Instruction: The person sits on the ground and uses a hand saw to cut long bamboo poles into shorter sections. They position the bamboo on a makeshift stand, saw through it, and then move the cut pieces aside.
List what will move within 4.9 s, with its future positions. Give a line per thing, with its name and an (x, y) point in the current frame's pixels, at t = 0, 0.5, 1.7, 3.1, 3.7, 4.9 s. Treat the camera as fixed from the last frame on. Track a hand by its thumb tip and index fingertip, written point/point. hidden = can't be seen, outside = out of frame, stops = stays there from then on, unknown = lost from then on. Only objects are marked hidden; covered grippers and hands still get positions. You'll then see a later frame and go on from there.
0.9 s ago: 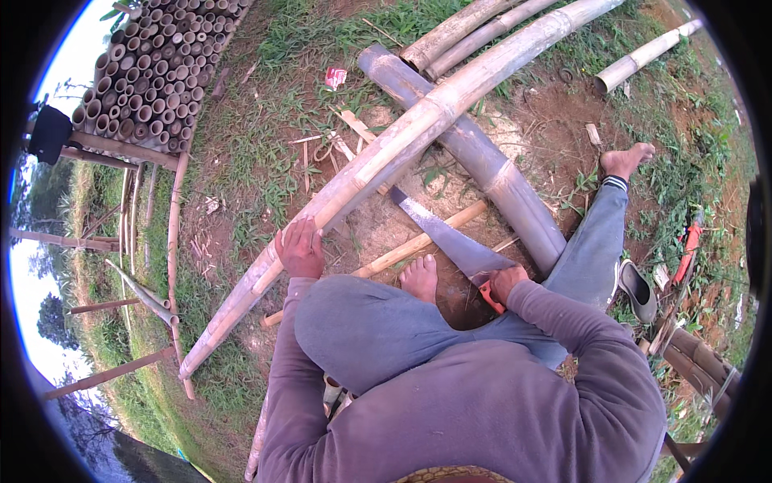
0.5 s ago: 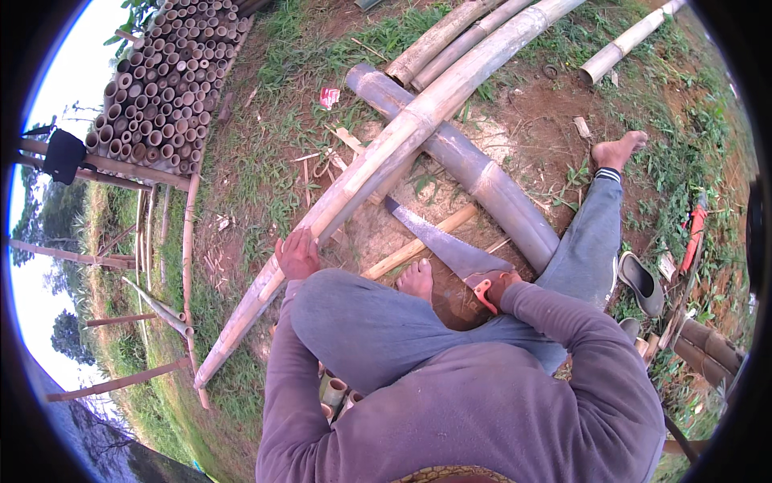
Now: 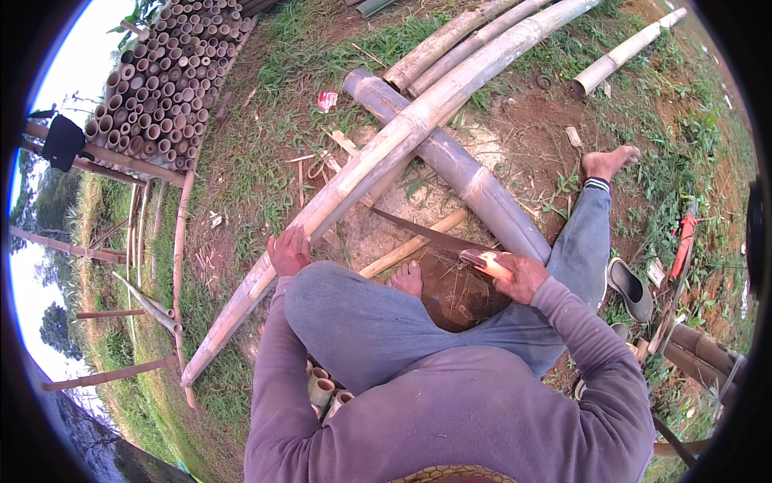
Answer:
hand saw with orange handle: (444, 240) (502, 212) (444, 159) (431, 142) (421, 159) (460, 197)
long pale bamboo pole: (392, 145) (385, 151) (379, 157) (372, 164) (369, 176) (368, 177)
long thin measuring strip: (312, 217) (310, 219) (310, 217) (270, 311) stops
left hand: (305, 242)/(298, 227) (303, 244)/(295, 229) (304, 245)/(297, 230) (351, 230)/(335, 193) (343, 232)/(324, 198) (343, 231)/(327, 199)
right hand: (496, 285)/(496, 270) (567, 255)/(567, 252) (490, 213)/(495, 209) (475, 194)/(481, 177) (465, 213)/(472, 197) (505, 245)/(509, 220)

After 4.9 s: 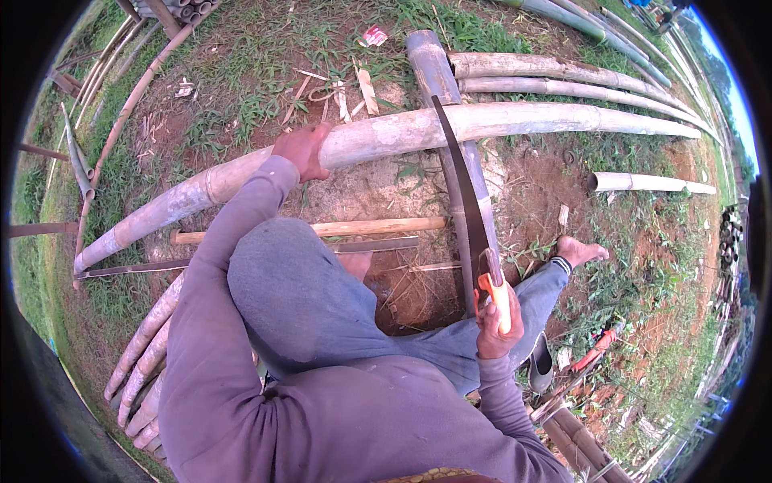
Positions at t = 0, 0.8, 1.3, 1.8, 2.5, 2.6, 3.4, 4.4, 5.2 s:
hand saw with orange handle: (473, 217) (458, 120) (461, 137) (461, 162) (444, 112) (441, 114) (450, 104) (455, 144) (454, 138)
left hand: (325, 174)/(327, 130) (331, 168)/(335, 122) (331, 172)/(335, 126) (327, 170)/(333, 126) (329, 166)/(329, 122) stops
right hand: (491, 286)/(502, 265) (484, 183)/(492, 167) (483, 206)/(491, 191) (483, 228)/(493, 211) (459, 169)/(474, 148) (456, 175)/(473, 150) (470, 139)/(473, 146) (478, 213)/(481, 216) (477, 197)/(479, 198)

